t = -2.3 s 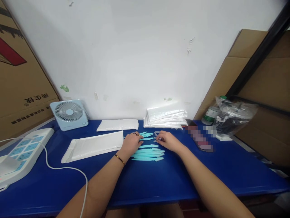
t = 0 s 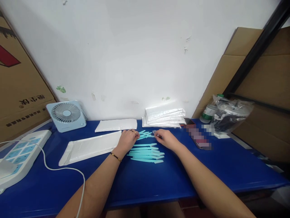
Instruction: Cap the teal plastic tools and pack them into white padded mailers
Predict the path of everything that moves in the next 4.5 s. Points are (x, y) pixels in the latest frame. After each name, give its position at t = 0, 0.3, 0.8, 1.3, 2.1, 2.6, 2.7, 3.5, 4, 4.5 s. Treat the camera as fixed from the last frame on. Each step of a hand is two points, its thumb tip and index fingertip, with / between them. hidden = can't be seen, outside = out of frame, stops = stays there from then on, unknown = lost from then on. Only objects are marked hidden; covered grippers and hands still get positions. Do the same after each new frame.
left hand: (138, 136)/(139, 138) (141, 141)/(141, 141) (138, 137)/(137, 140) (138, 136)/(139, 138) (143, 139)/(142, 142) (136, 136)/(136, 139) (136, 136)/(136, 138) (138, 134)/(139, 136) (136, 135)/(137, 130) (135, 133)/(135, 134)
right hand: (158, 138)/(155, 139) (164, 135)/(161, 135) (168, 136)/(165, 134) (162, 132)/(162, 130) (157, 133)/(155, 133) (164, 136)/(162, 136) (162, 136)/(160, 135) (159, 133)/(155, 134) (166, 130)/(164, 129) (165, 130)/(164, 130)

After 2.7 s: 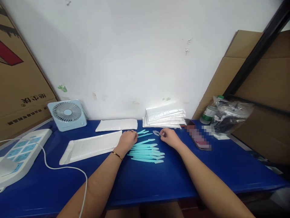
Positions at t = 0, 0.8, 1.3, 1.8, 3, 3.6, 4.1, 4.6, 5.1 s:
left hand: (136, 136)/(137, 138) (139, 134)/(140, 136) (136, 135)/(138, 130) (135, 133)/(136, 134) (142, 135)/(144, 137) (136, 136)/(136, 138) (138, 134)/(138, 137) (145, 140)/(146, 131) (151, 151)/(152, 137)
right hand: (163, 136)/(160, 135) (159, 134)/(156, 134) (167, 131)/(164, 129) (166, 130)/(164, 130) (154, 133)/(151, 133) (158, 135)/(159, 135) (156, 134)/(156, 135) (158, 133)/(156, 133) (163, 131)/(161, 131)

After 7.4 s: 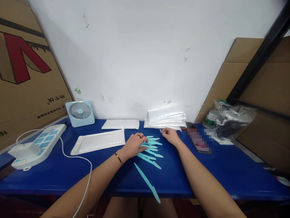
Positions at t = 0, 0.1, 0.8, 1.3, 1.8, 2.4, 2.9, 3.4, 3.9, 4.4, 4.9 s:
bunch of teal plastic tools: (150, 149) (150, 149) (151, 142) (149, 143) (149, 143) (151, 147) (149, 147) (149, 149) (152, 133) (148, 141) (167, 137)
clear plastic cap: (161, 131) (161, 131) (159, 135) (155, 137) hidden hidden hidden hidden hidden hidden hidden
left hand: (148, 149)/(147, 144) (147, 154)/(147, 150) (146, 144)/(145, 146) (144, 139)/(146, 141) (146, 140)/(147, 138) (147, 151)/(146, 134) (150, 156)/(146, 136) (147, 155)/(147, 148) (154, 138)/(154, 137) (158, 146)/(155, 148) (123, 149)/(124, 128)
right hand: (163, 133)/(162, 133) (163, 133)/(162, 133) (160, 137)/(160, 137) (156, 139)/(156, 140) (151, 151)/(152, 148) (160, 144)/(160, 137) (150, 139)/(148, 135) (153, 156)/(151, 150) (145, 130)/(147, 123) (149, 143)/(145, 127) (162, 130)/(164, 131)

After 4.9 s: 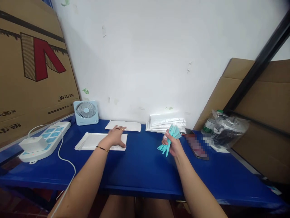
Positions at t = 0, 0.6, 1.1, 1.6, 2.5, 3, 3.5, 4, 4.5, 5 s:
bunch of teal plastic tools: (169, 140) (164, 143) (169, 144) (182, 127) (172, 116) (165, 117) (159, 118) (159, 117) hidden hidden
white padded mailer: (101, 142) (136, 125) (144, 138) (151, 135) (154, 138) (150, 137) stops
left hand: (126, 149)/(128, 130) (127, 116)/(124, 116) (146, 149)/(152, 128) (153, 147)/(156, 126) (154, 146)/(158, 127) (153, 141)/(154, 125) (151, 137)/(151, 123) (152, 137)/(150, 122) (154, 141)/(152, 122) (147, 138)/(153, 132)
right hand: (166, 134)/(167, 135) (157, 138)/(158, 137) (161, 139)/(165, 141) (182, 114)/(181, 118) (168, 106)/(168, 109) (161, 110)/(159, 111) (151, 118)/(153, 115) (155, 111)/(157, 110) (153, 109)/(152, 111) (159, 131)/(160, 117)

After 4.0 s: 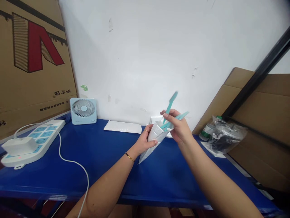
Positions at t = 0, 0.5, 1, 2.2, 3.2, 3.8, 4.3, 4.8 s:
white padded mailer: (153, 140) (156, 139) (152, 140) (177, 136) (128, 125) (138, 129) stops
white padded mailer: (123, 127) (123, 127) (123, 127) (123, 127) (118, 123) (154, 132) stops
left hand: (158, 142)/(156, 126) (161, 146)/(157, 125) (152, 142)/(157, 135) (134, 134)/(133, 125) (113, 110)/(114, 111) (152, 143)/(154, 131) (146, 134)/(155, 124) (146, 131)/(156, 123)
right hand: (165, 115)/(167, 113) (163, 113)/(160, 114) (168, 136)/(169, 122) (192, 128)/(191, 130) (136, 124)/(138, 120) (159, 132)/(156, 129) (166, 134)/(160, 133) (159, 134)/(157, 137)

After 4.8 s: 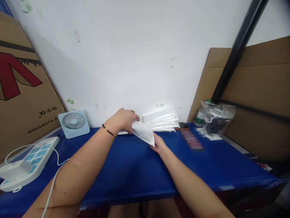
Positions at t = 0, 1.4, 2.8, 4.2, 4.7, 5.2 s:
white padded mailer: (140, 130) (117, 124) (103, 148) stops
bunch of teal plastic tools: hidden (147, 148) (152, 159) (148, 162) stops
left hand: (130, 131)/(140, 121) (103, 126)/(114, 116) (157, 172)/(156, 152) (145, 142)/(144, 143) (144, 146)/(143, 145) (141, 142)/(142, 139)
right hand: (150, 131)/(149, 134) (155, 138)/(154, 139) (156, 146)/(156, 145) (155, 141)/(156, 142) (153, 153)/(155, 150) (159, 141)/(160, 140)

